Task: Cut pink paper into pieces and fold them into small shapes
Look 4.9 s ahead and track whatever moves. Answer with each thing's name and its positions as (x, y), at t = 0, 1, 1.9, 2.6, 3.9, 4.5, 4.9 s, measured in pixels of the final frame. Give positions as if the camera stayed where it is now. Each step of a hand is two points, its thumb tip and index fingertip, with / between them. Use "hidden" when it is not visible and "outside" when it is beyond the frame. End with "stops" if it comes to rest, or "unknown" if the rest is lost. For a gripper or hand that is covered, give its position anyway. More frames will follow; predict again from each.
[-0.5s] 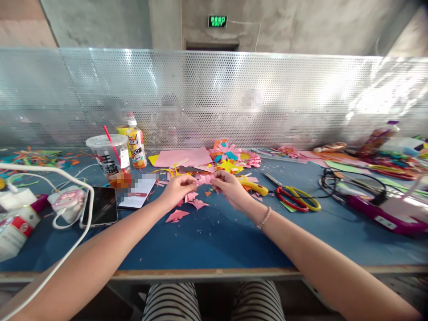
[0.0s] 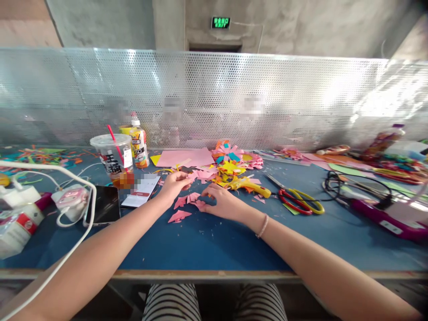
small pleated pink paper piece: (192, 177) (191, 175) (193, 177) (201, 178) (199, 178) stops
folded pink paper triangle: (200, 206) (207, 199) (218, 179) (212, 181) (207, 183) stops
right hand: (203, 206)/(203, 198) (210, 201)/(213, 196) (221, 179)/(225, 179) (214, 182)/(217, 182) (212, 184)/(214, 184) stops

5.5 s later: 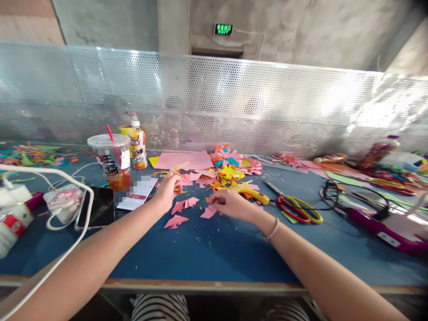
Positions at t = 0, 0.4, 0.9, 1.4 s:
small pleated pink paper piece: (185, 181) (182, 173) (186, 175) (173, 169)
left hand: (181, 181)/(179, 179) (179, 176)/(177, 175) (185, 178)/(185, 178) (171, 171)/(170, 172)
right hand: (216, 205)/(211, 207) (225, 202)/(225, 208) (197, 201)/(195, 182) (217, 179)/(226, 188)

